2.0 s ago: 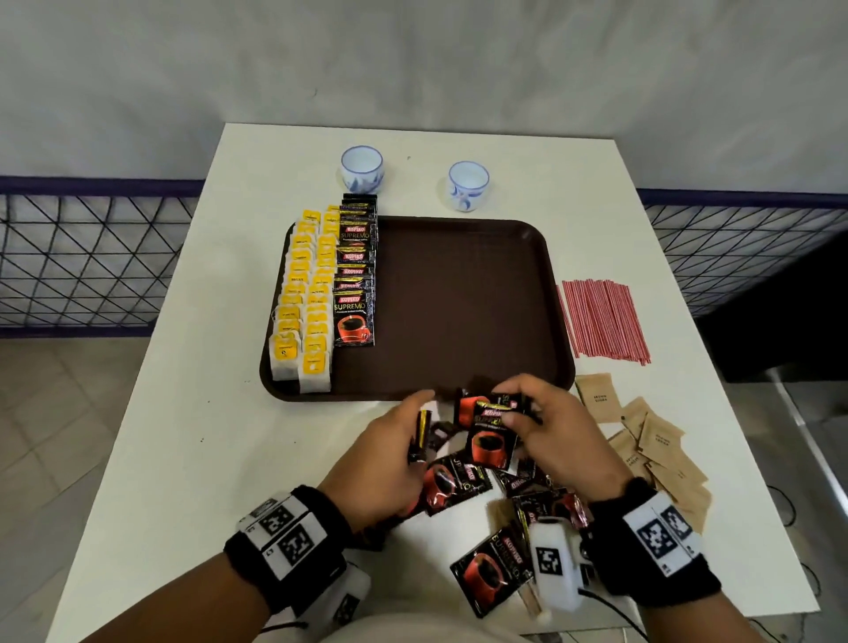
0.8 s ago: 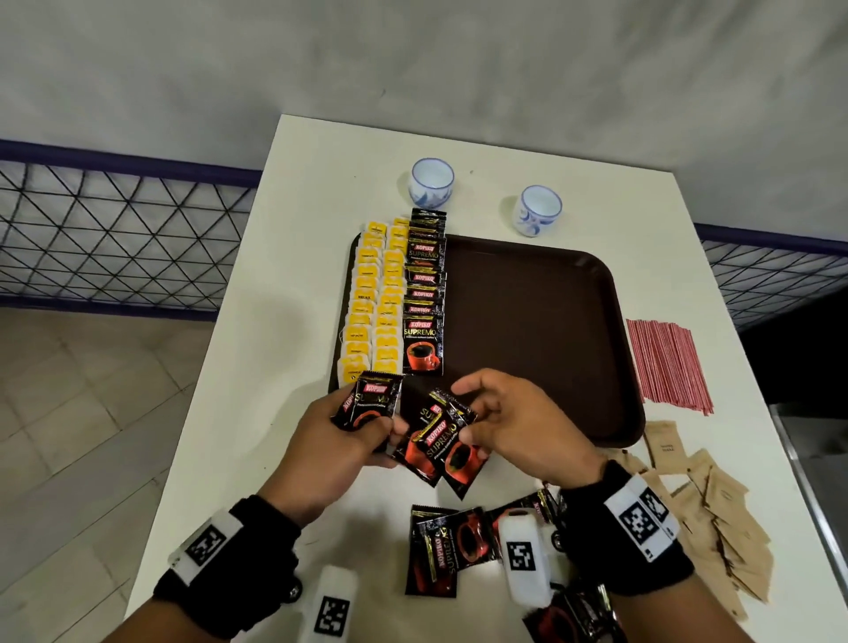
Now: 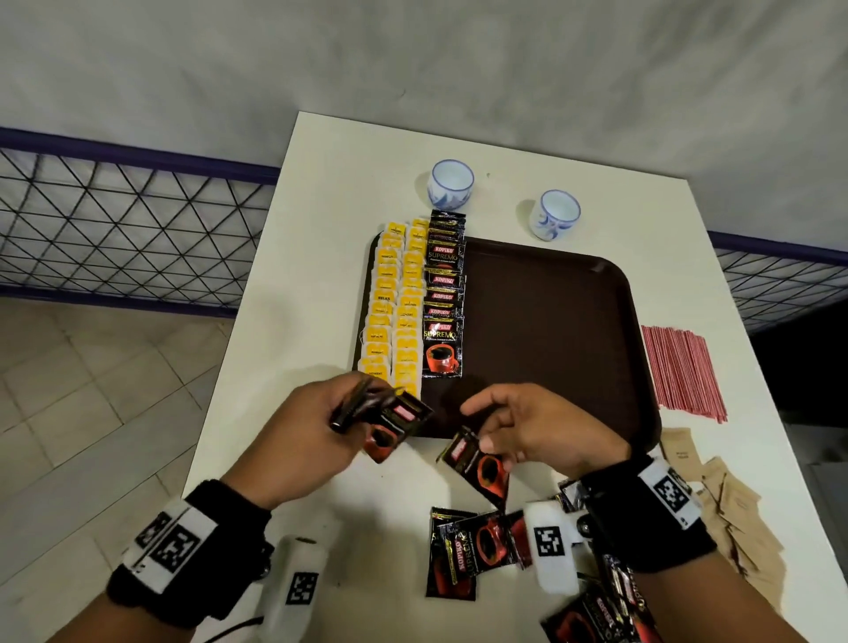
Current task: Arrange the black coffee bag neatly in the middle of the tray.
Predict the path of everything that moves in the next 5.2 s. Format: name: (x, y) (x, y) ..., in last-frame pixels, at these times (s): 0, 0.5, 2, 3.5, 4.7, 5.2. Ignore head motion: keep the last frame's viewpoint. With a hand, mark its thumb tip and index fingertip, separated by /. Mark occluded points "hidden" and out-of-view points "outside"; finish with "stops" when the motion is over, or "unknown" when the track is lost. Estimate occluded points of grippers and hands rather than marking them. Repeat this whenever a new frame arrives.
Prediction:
black coffee sachet: (477, 467) (450, 373) (440, 347) stops
black coffee sachet: (394, 424) (368, 407) (427, 392) (441, 362) stops
black coffee sachet: (359, 402) (324, 393) (389, 386) (406, 412) hidden hidden
black coffee sachet: (343, 416) (302, 405) (374, 395) (371, 402) (435, 398) (451, 379)
left hand: (363, 429)/(397, 399) (345, 412)/(349, 389) (408, 399)/(410, 374) (424, 429)/(419, 397) (425, 402)/(414, 401) (479, 409)/(457, 383)
right hand: (479, 447)/(464, 417) (470, 372)/(474, 362) (449, 391)/(456, 389) (442, 402)/(445, 390) (455, 379)/(464, 380) (470, 376)/(465, 362)

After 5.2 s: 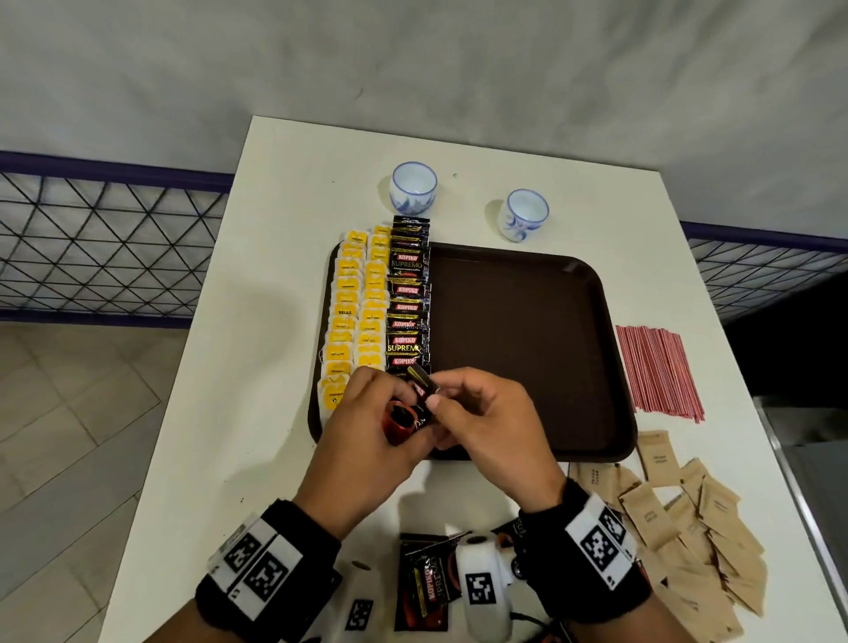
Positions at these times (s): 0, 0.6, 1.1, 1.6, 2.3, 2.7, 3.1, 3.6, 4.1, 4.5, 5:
black coffee sachet: (411, 402) (445, 363) (460, 260) (449, 254) (443, 254) (441, 247) stops
black coffee sachet: hidden hidden hidden hidden hidden hidden hidden (654, 625) (635, 615) (685, 594) (548, 456)
left hand: (440, 432)/(417, 405) (434, 383)/(434, 358) (431, 531)/(434, 476) (431, 537)/(434, 534) (431, 553)/(435, 541) (426, 565)/(442, 513) (468, 584)/(415, 507) (471, 571)/(452, 496) (455, 552)/(452, 486) (466, 496)/(465, 476) (494, 430)/(517, 433)
right hand: (430, 398)/(425, 382) (457, 356)/(460, 346) (479, 256)/(485, 248) (467, 246)/(469, 243) (459, 240)/(470, 245) (519, 328)/(525, 321) (600, 542)/(602, 502) outside/(645, 571) (594, 621)/(622, 545) (641, 572)/(653, 560) (514, 439)/(535, 425)

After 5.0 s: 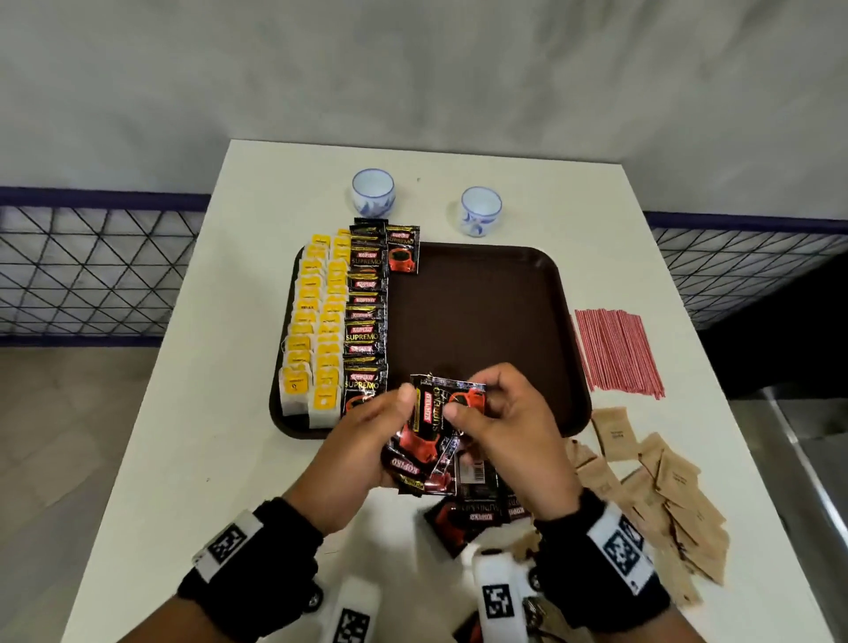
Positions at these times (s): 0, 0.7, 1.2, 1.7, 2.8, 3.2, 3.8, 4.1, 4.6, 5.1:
black coffee sachet: (447, 404) (385, 309) (386, 223) (387, 215) (379, 222) stops
black coffee sachet: hidden (367, 331) (342, 303) (308, 324) (310, 321) (359, 304) (360, 313) (360, 333) (361, 338) (426, 288)
black coffee sachet: hidden hidden hidden hidden hidden hidden hidden hidden (379, 384) (351, 355)
black coffee sachet: hidden hidden hidden hidden hidden hidden hidden hidden (351, 402) (326, 401)
left hand: (419, 394)/(446, 399) (388, 355)/(395, 335) (353, 322)/(359, 303) (316, 351)/(320, 335) (318, 351)/(328, 336) (362, 331)/(374, 333) (376, 334)/(379, 325) (347, 318)/(374, 317) (364, 334)/(377, 339) (327, 331)/(350, 356)
right hand: (448, 407)/(467, 392) (425, 381)/(429, 376) (447, 298)/(450, 293) (432, 260)/(434, 253) (426, 251)/(429, 255) (381, 341)/(386, 331) (382, 333)/(385, 309) (381, 341)/(382, 328) (399, 349)/(390, 351) (460, 301)/(467, 287)

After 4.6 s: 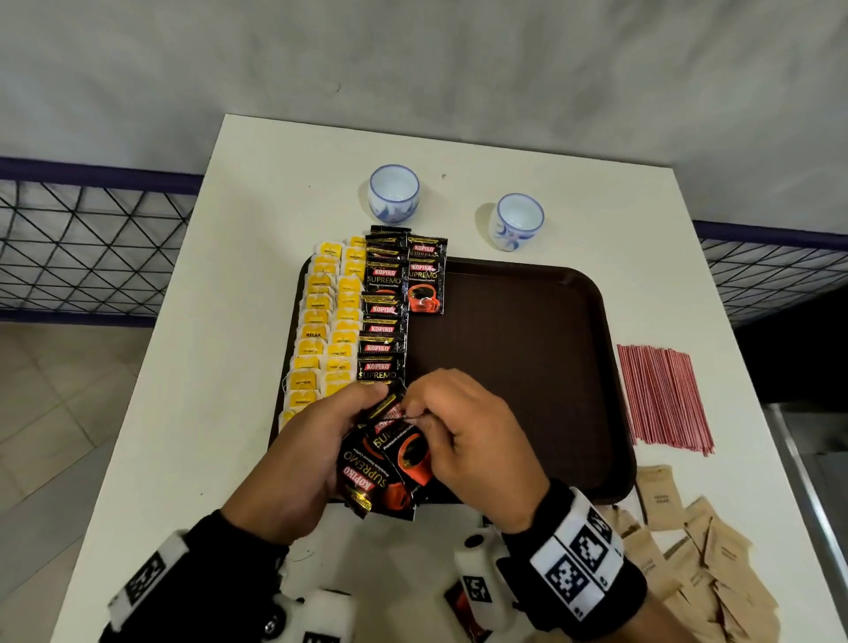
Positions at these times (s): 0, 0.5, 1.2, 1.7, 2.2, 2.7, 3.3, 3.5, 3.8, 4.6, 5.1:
black coffee sachet: (388, 422) (484, 377) (486, 361) (439, 302) (429, 301) (424, 303) (423, 282) stops
black coffee sachet: (401, 453) (367, 414) (372, 388) (372, 447) (383, 458) (385, 458) (405, 434) (418, 431) (460, 310) (426, 316) (421, 318)
black coffee sachet: (367, 477) (337, 476) (350, 461) (345, 526) (353, 539) (352, 538) (361, 496) (366, 496) (349, 489) (349, 522) (351, 513)
black coffee sachet: hidden hidden hidden (372, 529) (379, 543) (380, 540) (377, 512) (376, 503) (375, 489) (374, 527) (382, 518)
left hand: (385, 391)/(398, 392) (340, 385)/(366, 415) (353, 376)/(381, 393) (368, 429)/(384, 451) (367, 453)/(386, 475) (370, 452)/(387, 467) (402, 417)/(406, 436) (414, 416)/(413, 436) (365, 440)/(388, 425) (366, 476)/(387, 458) (351, 476)/(385, 451)
right hand: (426, 412)/(417, 418) (508, 364)/(525, 359) (500, 372)/(515, 371) (458, 302)/(460, 296) (449, 297)/(449, 293) (443, 298)/(447, 295) (431, 427)/(429, 418) (431, 427)/(432, 419) (482, 317)/(486, 314) (448, 317)/(449, 318) (448, 314)/(449, 316)

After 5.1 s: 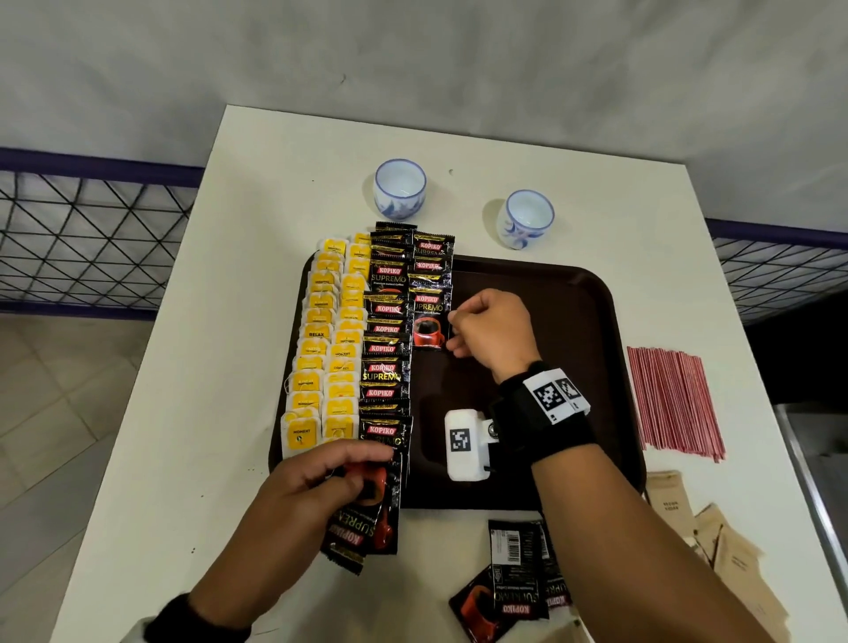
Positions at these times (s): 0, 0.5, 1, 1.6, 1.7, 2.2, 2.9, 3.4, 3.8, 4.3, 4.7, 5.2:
black coffee sachet: (428, 320) (430, 296) stops
black coffee sachet: (355, 520) (414, 458) (414, 459) (456, 320) (445, 319) (434, 326) (431, 327) (432, 347) (435, 346) (437, 331) stops
black coffee sachet: (387, 525) (372, 440) (367, 426) (358, 432) (356, 443) (356, 454) (356, 457) (385, 414) (399, 424) (383, 434) (379, 438) (380, 440)
left hand: (355, 481)/(391, 457) (411, 450)/(397, 406) (397, 432)/(394, 389) (353, 430)/(366, 384) (354, 440)/(368, 393) (362, 451)/(366, 401) (355, 455)/(368, 410) (373, 423)/(367, 358) (393, 433)/(392, 380) (379, 444)/(375, 393) stops
right hand: (455, 314)/(456, 316) (421, 449)/(417, 409) (429, 451)/(427, 435) (474, 329)/(480, 322) (465, 327)/(469, 320) (454, 333)/(459, 326) (453, 331)/(456, 328) (446, 363)/(448, 364) (453, 334)/(458, 344) (456, 332)/(459, 336) stops

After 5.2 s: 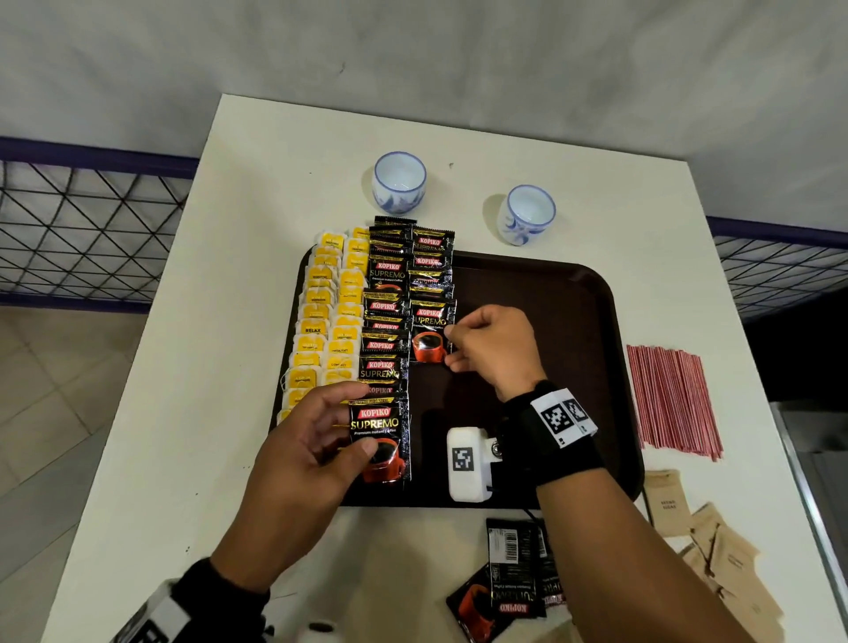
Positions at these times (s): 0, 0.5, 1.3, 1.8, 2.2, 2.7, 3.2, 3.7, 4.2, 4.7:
black coffee sachet: (378, 439) (407, 417) (436, 351) stops
black coffee sachet: hidden hidden hidden hidden hidden outside outside outside outside (473, 592)
bunch of black coffee sachets: (510, 573) (510, 573) (510, 573) (510, 573) (510, 573) (525, 590) (518, 615) (491, 622) (503, 580) (405, 552)
left hand: (373, 448)/(369, 397) (398, 425)/(384, 367) (357, 494)/(367, 465) (360, 493)/(374, 465) (366, 498)/(377, 473) outside/(527, 566) (468, 639)/(561, 570) (444, 620)/(492, 577) (496, 591)/(532, 566) (444, 590)/(457, 551)
right hand: (449, 329)/(456, 333) (422, 413)/(425, 407) (457, 348)/(461, 344) (449, 347)/(456, 344) (488, 364)/(497, 359) (569, 611)/(579, 592) outside outside outside (461, 525)/(479, 520)

